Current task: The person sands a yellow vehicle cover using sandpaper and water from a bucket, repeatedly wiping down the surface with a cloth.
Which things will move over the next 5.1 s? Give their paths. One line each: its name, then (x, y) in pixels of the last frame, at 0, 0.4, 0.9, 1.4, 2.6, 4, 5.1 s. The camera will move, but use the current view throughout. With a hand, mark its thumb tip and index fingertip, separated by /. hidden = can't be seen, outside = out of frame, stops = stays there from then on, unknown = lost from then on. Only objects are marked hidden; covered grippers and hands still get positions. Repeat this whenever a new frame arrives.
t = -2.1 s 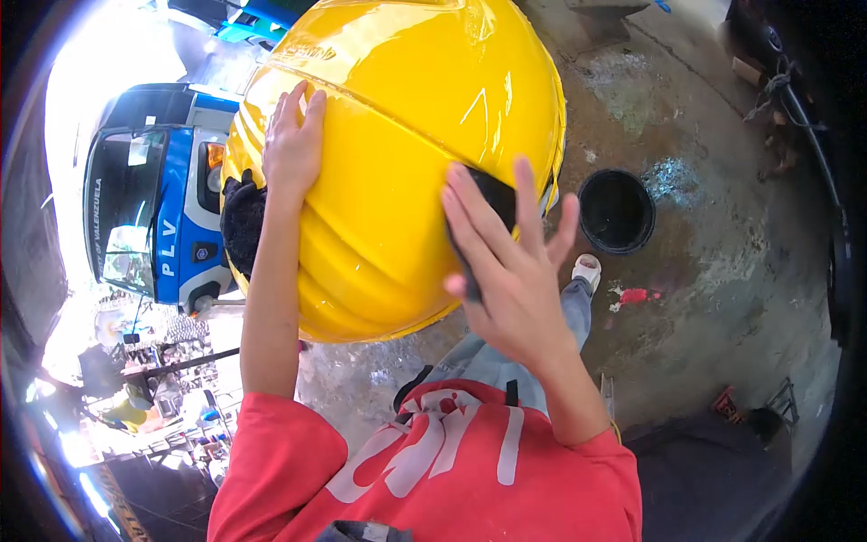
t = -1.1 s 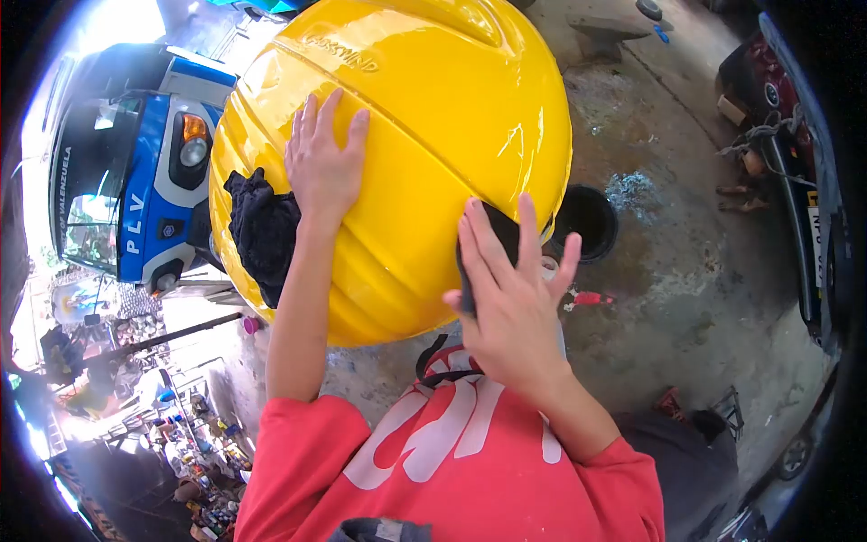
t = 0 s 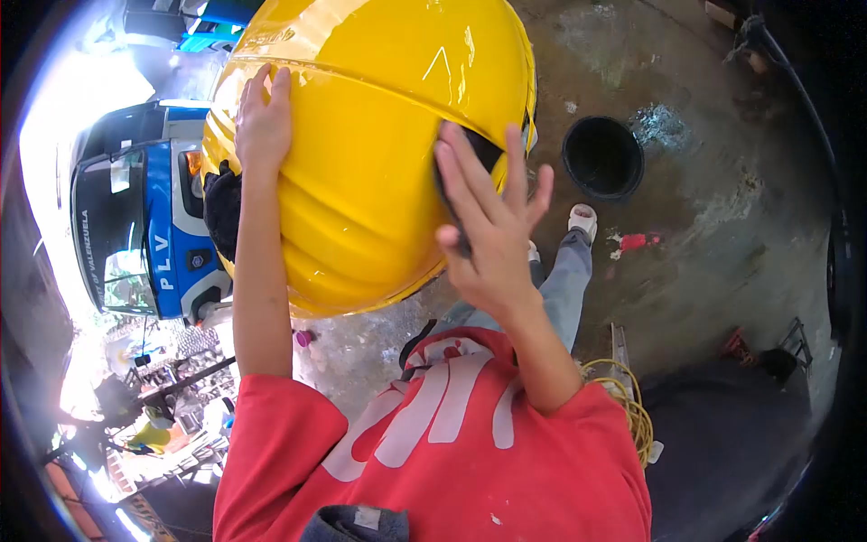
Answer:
black sandpaper piece: (467, 173) (484, 179) (449, 166) (466, 174) (356, 129) (454, 161) (376, 142)
right hand: (438, 221)/(447, 150) (448, 221)/(459, 154) (427, 207)/(431, 136) (441, 228)/(438, 157) (328, 184)/(338, 109) (428, 213)/(436, 142) (338, 201)/(361, 118)

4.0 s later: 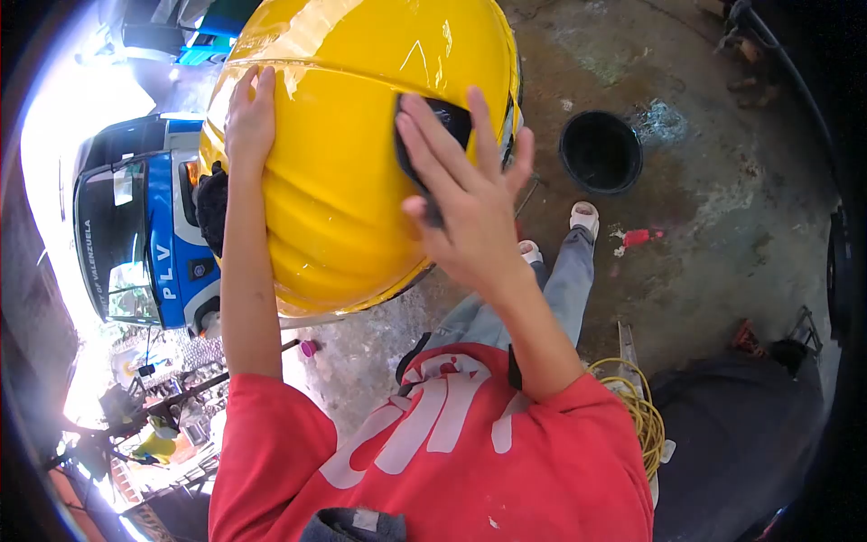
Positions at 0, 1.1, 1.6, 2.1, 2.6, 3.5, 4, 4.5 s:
black sandpaper piece: (433, 142) (352, 125) (367, 131) (638, 174) (593, 171) (660, 219) (610, 152) (439, 170)
black wiping cloth: (211, 210) (211, 210) (211, 210) (220, 221) (342, 130) (415, 112) (211, 173) (211, 173)
left hand: (268, 70)/(252, 69) (273, 77)/(252, 73) (277, 77)/(256, 73) (220, 140)/(206, 126) (405, 135)/(368, 113) (463, 128)/(445, 98) (274, 104)/(249, 91) (292, 94)/(268, 74)
right hand: (410, 197)/(414, 124) (317, 187)/(338, 104) (331, 190)/(348, 103) (647, 174)/(645, 152) (587, 168)/(588, 162) (661, 197)/(662, 218) (597, 147)/(583, 135) (416, 222)/(407, 158)

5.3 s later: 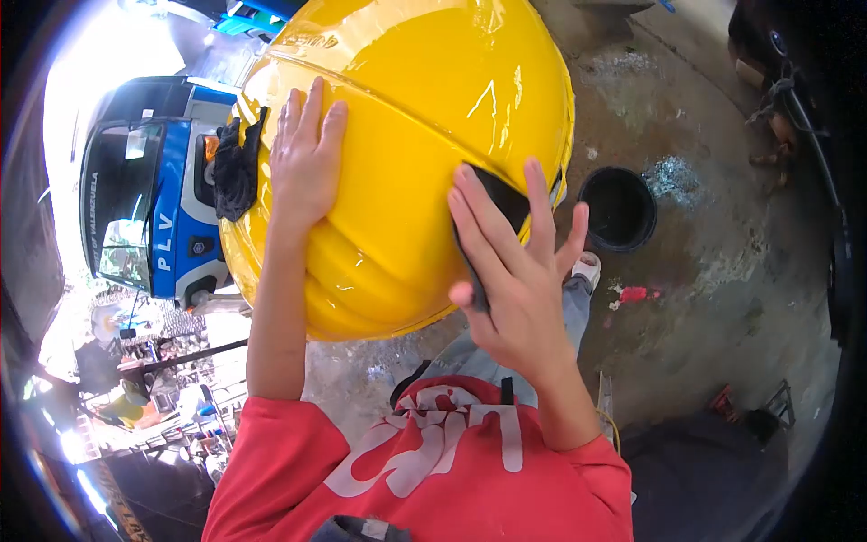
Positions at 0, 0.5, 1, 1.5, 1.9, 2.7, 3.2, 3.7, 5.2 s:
black sandpaper piece: (490, 220) (375, 136) (466, 186) (625, 258) (535, 211) (557, 277) (414, 171) (403, 168) (705, 144)
black wiping cloth: (236, 167) (236, 167) (236, 167) (236, 167) (236, 167) (236, 167) (236, 167) (236, 167) (362, 235)
right hand: (447, 272)/(463, 199) (337, 193)/(364, 117) (432, 246)/(442, 170) (619, 263)/(622, 221) (512, 261)/(519, 187) (538, 279)/(550, 224) (381, 220)/(389, 148) (372, 208)/(385, 145) (706, 133)/(696, 140)

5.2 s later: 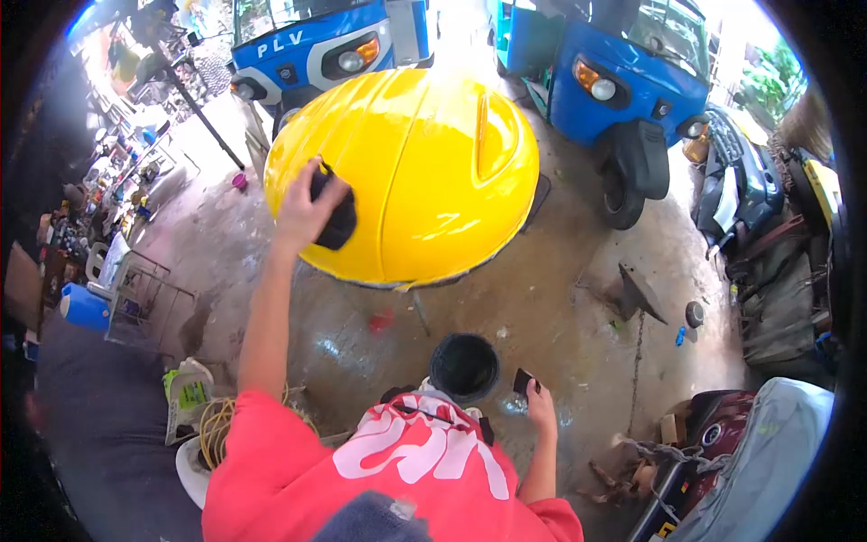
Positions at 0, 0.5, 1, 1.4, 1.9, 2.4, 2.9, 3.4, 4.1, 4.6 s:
black sandpaper piece: (526, 383) (553, 382) (590, 327) (575, 314) (582, 329) (568, 366) (525, 399) (529, 390) (565, 233) (555, 185)
black wiping cloth: (331, 207) (411, 169) (448, 81) (449, 126) (481, 91) (513, 299) (459, 373) (455, 380) (574, 257) (531, 129)
left hand: (343, 185)/(317, 165) (443, 175)/(435, 165) (471, 79)/(460, 72) (464, 137)/(449, 122) (508, 103)/(504, 98) (533, 292)/(534, 285) (467, 373)/(450, 368) (460, 381)/(453, 377) (597, 265)/(568, 239) (534, 147)/(533, 127)
right hand: (531, 378)/(526, 378) (556, 370)/(552, 385) (593, 316)/(590, 329) (576, 304)/(574, 316) (581, 317)/(581, 329) (572, 358)/(568, 367) (528, 394)/(523, 400) (534, 385)/(528, 390) (580, 236)/(564, 230) (564, 179)/(555, 186)

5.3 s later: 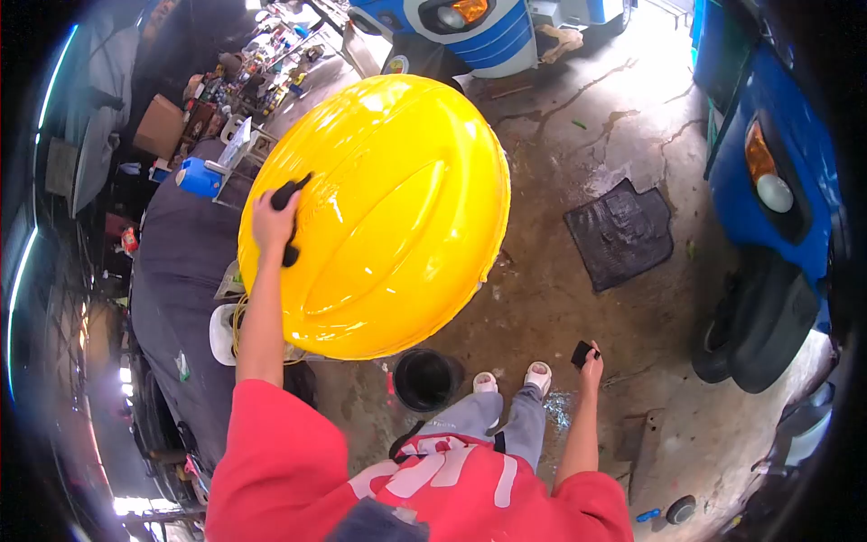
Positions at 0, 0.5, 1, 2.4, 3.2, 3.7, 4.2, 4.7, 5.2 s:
black sandpaper piece: (584, 355) (577, 368) (573, 384) (609, 396) (619, 361) (604, 339) (568, 281) (458, 260) (465, 211)
black wiping cloth: (286, 211) (265, 198) (322, 130) (250, 239) (241, 250) stops
left hand: (298, 195)/(278, 194) (277, 192)/(270, 185) (339, 118)/(333, 110) (249, 216)/(241, 220) (451, 92)/(441, 84) (297, 235)/(284, 218) (468, 138)/(463, 116) (369, 165)/(362, 142) (372, 164)/(365, 141)
right hand: (595, 345)/(591, 340) (588, 357)/(581, 353) (583, 371)/(579, 366) (607, 379)/(607, 386) (626, 351)/(622, 350) (607, 326)/(602, 327) (571, 274)/(568, 268) (430, 284)/(445, 239) (444, 231)/(453, 191)

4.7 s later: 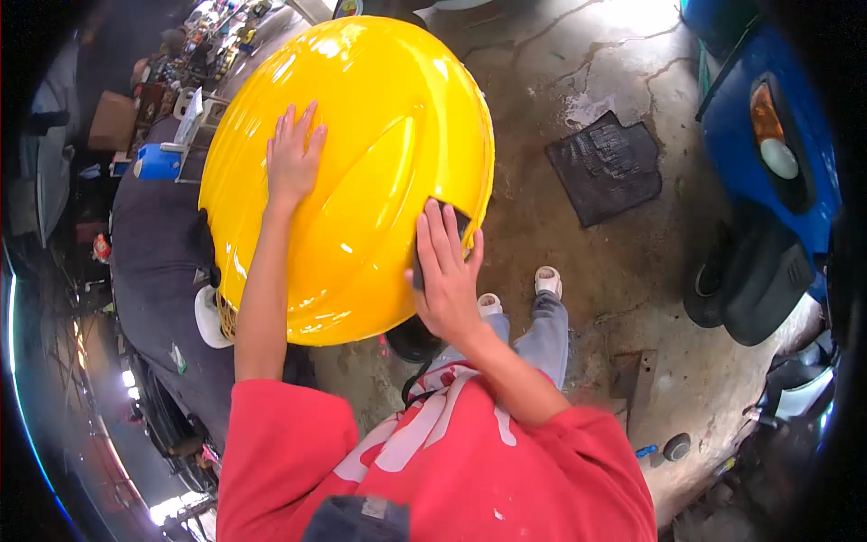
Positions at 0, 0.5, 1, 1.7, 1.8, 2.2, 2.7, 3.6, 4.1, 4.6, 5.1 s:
black sandpaper piece: (440, 237) (443, 179) (450, 125) (439, 222) (450, 151) (444, 167) (440, 87) (463, 217) (433, 282) (438, 223) (447, 208)
right hand: (411, 266)/(423, 215) (420, 204)/(427, 156) (425, 145)/(433, 99) (422, 249)/(418, 199) (427, 178)/(434, 129) (426, 198)/(427, 145) (423, 101)/(425, 69) (450, 207)/(437, 178) (437, 275)/(392, 260) (426, 255)/(419, 205) (431, 236)/(424, 185)

